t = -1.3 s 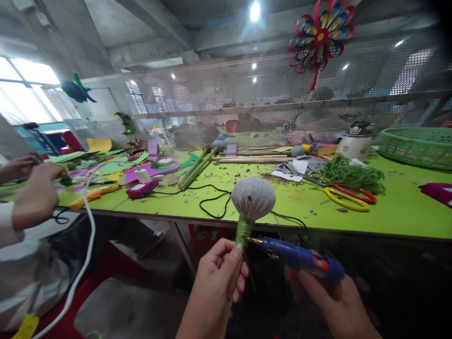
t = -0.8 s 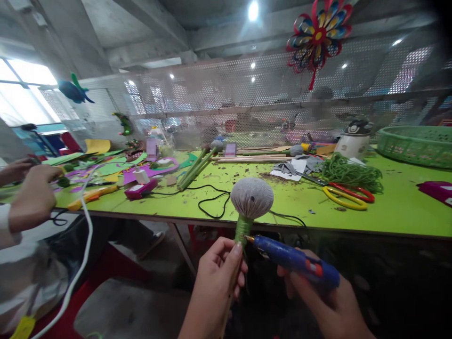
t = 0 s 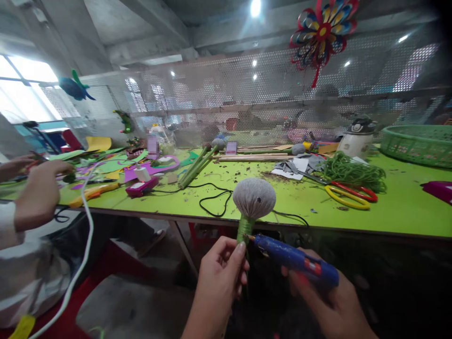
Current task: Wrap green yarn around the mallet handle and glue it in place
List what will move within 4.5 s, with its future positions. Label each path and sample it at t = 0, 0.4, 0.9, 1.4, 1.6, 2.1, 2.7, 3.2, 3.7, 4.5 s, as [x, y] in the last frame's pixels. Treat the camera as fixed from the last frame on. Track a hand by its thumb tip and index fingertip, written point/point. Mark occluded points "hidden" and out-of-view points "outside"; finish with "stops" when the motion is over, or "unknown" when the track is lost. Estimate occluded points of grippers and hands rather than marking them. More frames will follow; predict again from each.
wooden mallet with gray cloth head: [246, 221] [243, 221] [244, 221] [243, 221] [244, 221] [241, 221] [241, 222] [244, 223] [249, 226] [217, 214]
blue hot glue gun: [295, 260] [294, 259] [291, 261] [295, 263] [296, 263] [296, 264] [296, 260] [289, 264] [299, 265] [301, 170]
green yarn strand: [244, 233] [240, 232] [241, 232] [241, 232] [241, 232] [239, 232] [239, 234] [242, 236] [246, 238] [214, 225]
left hand: [247, 242]/[245, 256] [243, 242]/[242, 255] [244, 241]/[242, 254] [245, 242]/[242, 255] [245, 241]/[242, 254] [239, 240]/[239, 253] [237, 242]/[238, 252] [239, 243]/[241, 255] [242, 245]/[246, 256] [215, 233]/[216, 242]
right hand: [292, 273]/[289, 274] [293, 274]/[292, 273] [288, 280]/[283, 266] [294, 283]/[290, 267] [292, 280]/[289, 266] [293, 280]/[288, 273] [294, 273]/[290, 270] [287, 280]/[283, 271] [296, 278]/[290, 275] [295, 177]/[294, 184]

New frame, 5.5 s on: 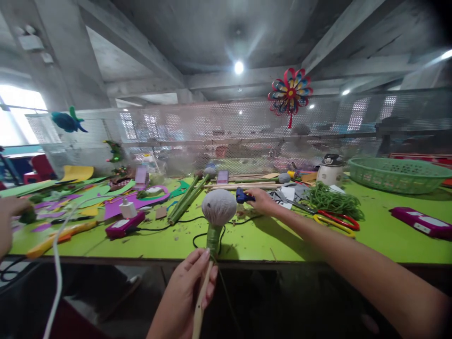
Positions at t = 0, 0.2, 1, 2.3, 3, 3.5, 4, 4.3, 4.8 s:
wooden mallet with gray cloth head: [214, 232] [212, 230] [253, 224] [259, 250] stops
blue hot glue gun: [244, 196] [238, 183] hidden [247, 193] stops
green yarn strand: [213, 242] [211, 239] [252, 236] [261, 266] stops
left hand: [215, 251]/[213, 258] [212, 250]/[210, 262] [257, 246]/[253, 254] [251, 259]/[261, 280] [255, 264]/[261, 282] [255, 264]/[261, 283] [261, 268]/[260, 282] [259, 269]/[261, 283] [258, 265]/[262, 282]
right hand: [246, 200]/[244, 193] [239, 187]/[239, 183] [265, 276]/[253, 252] [272, 274]/[266, 279] [273, 267]/[268, 273] [272, 273]/[268, 280] [275, 270]/[272, 277] [276, 273]/[272, 281] [274, 271]/[268, 276]

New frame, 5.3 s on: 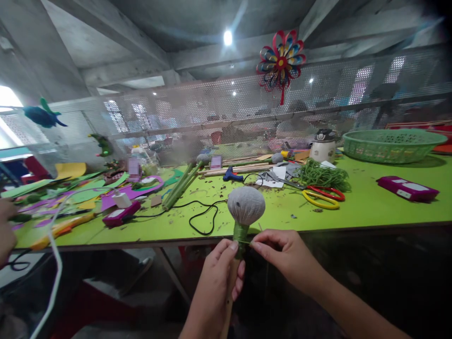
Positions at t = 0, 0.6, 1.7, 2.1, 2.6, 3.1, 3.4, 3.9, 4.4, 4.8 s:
wooden mallet with gray cloth head: [241, 230] [244, 234] [246, 239] [254, 241] [256, 244] [254, 244] [248, 240] [247, 241] stops
green yarn strand: [242, 240] [243, 245] [244, 251] [252, 255] [253, 257] [251, 255] [245, 252] stops
left hand: [240, 241]/[242, 255] [237, 245]/[247, 258] [237, 249]/[252, 266] [245, 254]/[263, 273] [258, 272]/[255, 277] [253, 277]/[251, 295] [250, 272]/[249, 286] [248, 271]/[249, 286] [246, 272]/[249, 284] [237, 278]/[225, 249]
right hand: [253, 245]/[250, 251] [253, 247]/[245, 247] [254, 249]/[253, 254] [260, 258]/[247, 250] [259, 259]/[257, 257] [260, 259]/[256, 257] [256, 252]/[254, 253] [255, 256]/[255, 262] [256, 257]/[255, 260] [258, 261]/[258, 261]

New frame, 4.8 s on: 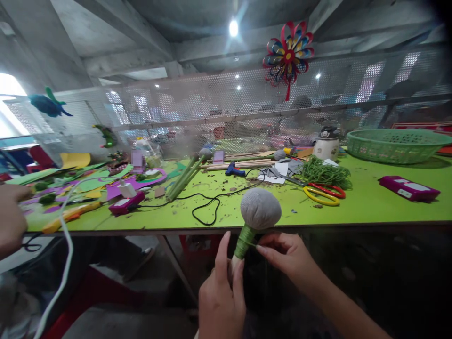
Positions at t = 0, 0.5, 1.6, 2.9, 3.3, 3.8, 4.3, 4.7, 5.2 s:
wooden mallet with gray cloth head: [249, 234] [250, 234] [249, 236] [260, 244] [262, 245] [262, 241] [266, 246] [266, 245] [278, 278]
green yarn strand: [245, 243] [247, 243] [246, 246] [256, 257] [259, 259] [259, 252] [262, 258] [263, 256] [271, 290]
left hand: [238, 264]/[227, 237] [239, 271]/[239, 244] [238, 269]/[238, 242] [247, 269]/[256, 250] [249, 273]/[261, 254] [250, 267]/[257, 249] [254, 273]/[259, 254] [254, 270]/[260, 251] [266, 301]/[266, 283]
right hand: [258, 249]/[258, 250] [258, 252]/[258, 254] [258, 261]/[255, 269] [264, 262]/[256, 257] [267, 266]/[252, 253] [268, 257]/[263, 258] [271, 263]/[271, 272] [273, 260]/[271, 266] [273, 296]/[283, 304]

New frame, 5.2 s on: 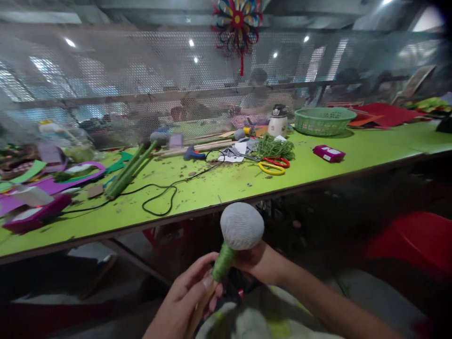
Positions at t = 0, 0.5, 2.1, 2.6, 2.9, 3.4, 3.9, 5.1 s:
wooden mallet with gray cloth head: [230, 249] [228, 251] [229, 260] [236, 266] [245, 262] [222, 255] [225, 258] [218, 252]
green yarn strand: [224, 261] [223, 262] [225, 273] [222, 286] [229, 282] [213, 269] [222, 270] [215, 262]
left hand: [218, 272]/[222, 255] [227, 270]/[224, 259] [225, 276]/[227, 273] [218, 290]/[228, 296] [227, 292]/[230, 288] [211, 278]/[215, 271] [218, 268]/[227, 283] [221, 275]/[217, 274]
right hand: [224, 265]/[236, 268] [234, 278]/[224, 276] [232, 283]/[227, 308] unknown

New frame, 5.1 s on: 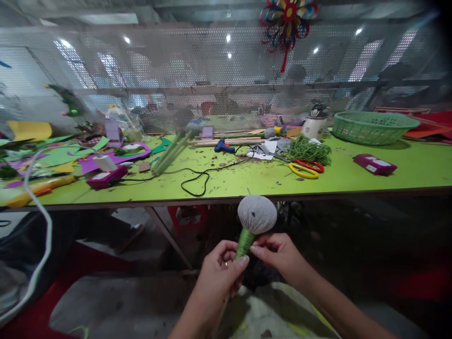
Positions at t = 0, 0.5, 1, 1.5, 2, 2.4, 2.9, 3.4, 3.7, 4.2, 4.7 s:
wooden mallet with gray cloth head: [248, 235] [248, 233] [252, 233] [255, 236] [251, 234] [254, 235] [255, 236] [255, 235] [256, 234] [256, 232] [256, 229]
left hand: [251, 256]/[244, 255] [248, 251]/[249, 269] [245, 255]/[248, 266] [243, 258]/[253, 275] [244, 261]/[248, 259] [241, 258]/[254, 266] [244, 258]/[257, 272] [244, 259]/[256, 276] [245, 261]/[250, 261] [245, 257]/[248, 263] [244, 254]/[251, 274]
right hand: [252, 250]/[251, 254] [250, 249]/[245, 247] [251, 247]/[248, 248] [255, 252]/[247, 247] [249, 246]/[250, 250] [252, 247]/[246, 244] [253, 249]/[244, 241] [254, 248]/[245, 239] [252, 246]/[245, 240] [252, 242]/[246, 235] [254, 242]/[248, 234]

